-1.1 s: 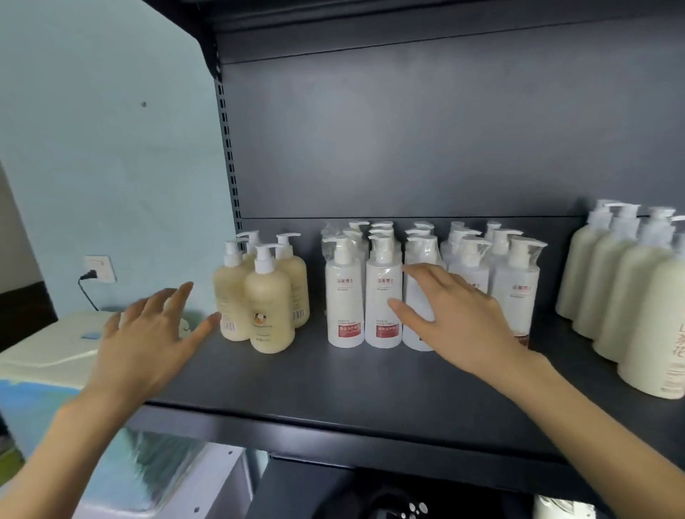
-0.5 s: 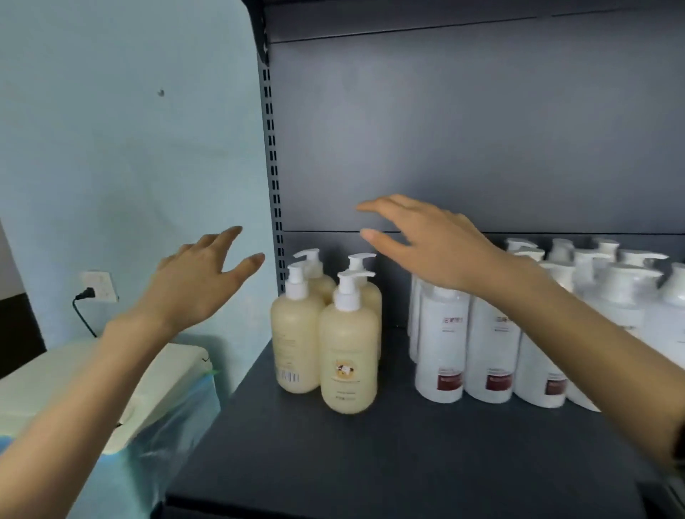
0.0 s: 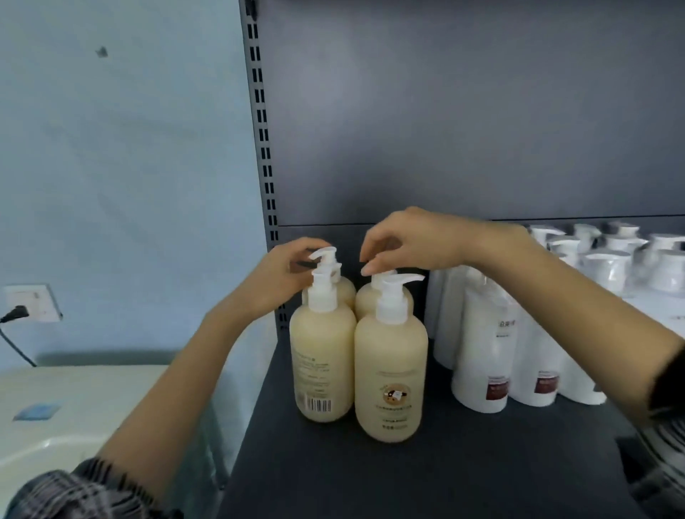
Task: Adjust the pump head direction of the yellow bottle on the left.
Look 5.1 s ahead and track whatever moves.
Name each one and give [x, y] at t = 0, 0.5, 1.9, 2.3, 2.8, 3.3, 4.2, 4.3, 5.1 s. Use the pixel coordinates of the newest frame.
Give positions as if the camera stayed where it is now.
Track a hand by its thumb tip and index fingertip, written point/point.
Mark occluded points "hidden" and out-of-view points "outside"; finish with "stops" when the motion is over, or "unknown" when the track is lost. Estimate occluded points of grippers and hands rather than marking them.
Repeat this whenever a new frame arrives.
yellow pump bottle: [341, 291] [343, 284] [345, 285] [346, 284] [345, 283] [344, 283] [345, 286] [346, 287] [347, 277]
yellow pump bottle: [371, 300] [374, 291] [381, 286] [384, 285] [384, 285] [384, 285] [383, 281] [383, 281] [373, 277]
left hand: [327, 274]/[337, 250] [338, 261]/[342, 241] [338, 254]/[341, 236] [338, 255]/[341, 237] [339, 254]/[342, 237] [340, 255]/[341, 236] [352, 278]/[339, 232] [355, 279]/[339, 232] [359, 381]/[301, 295]
right hand: [360, 271]/[360, 266] [372, 269]/[369, 260] [382, 274]/[368, 261] [372, 262]/[377, 249] [368, 263]/[375, 244] [386, 265]/[350, 238] [387, 264]/[354, 236] [387, 264]/[351, 233] [359, 314]/[373, 250]

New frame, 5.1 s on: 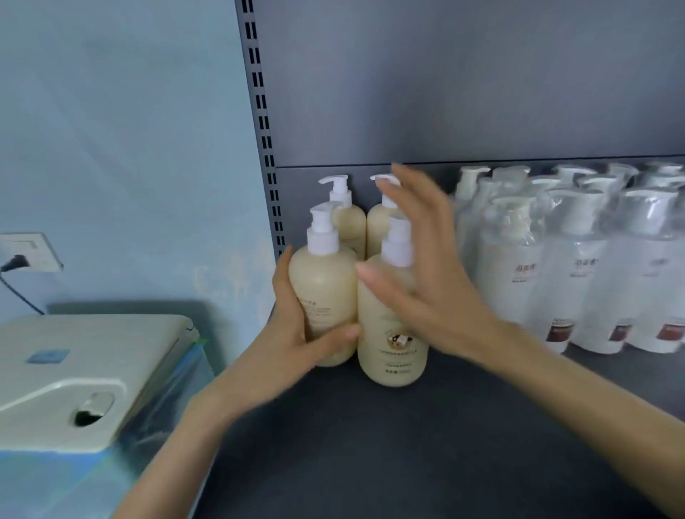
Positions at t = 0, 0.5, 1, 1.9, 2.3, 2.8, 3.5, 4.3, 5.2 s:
yellow pump bottle: [324, 296] [334, 273] [339, 267] stops
yellow pump bottle: [392, 314] [389, 293] [395, 268] [399, 266] [402, 266] [404, 267] [401, 269] [402, 266] [395, 265]
left hand: [362, 325]/[299, 235] [348, 322]/[302, 226] [365, 289]/[316, 219] [362, 285]/[317, 226] [351, 277]/[327, 225] [371, 280]/[335, 220] [353, 286]/[328, 221] [362, 300]/[319, 230] [363, 304]/[309, 225]
right hand: [362, 253]/[379, 181] [363, 308]/[405, 218] [374, 294]/[412, 225] [377, 285]/[426, 225] [381, 285]/[431, 226] [382, 291]/[432, 228] [383, 294]/[432, 233] [380, 296]/[424, 230] [374, 301]/[422, 229]

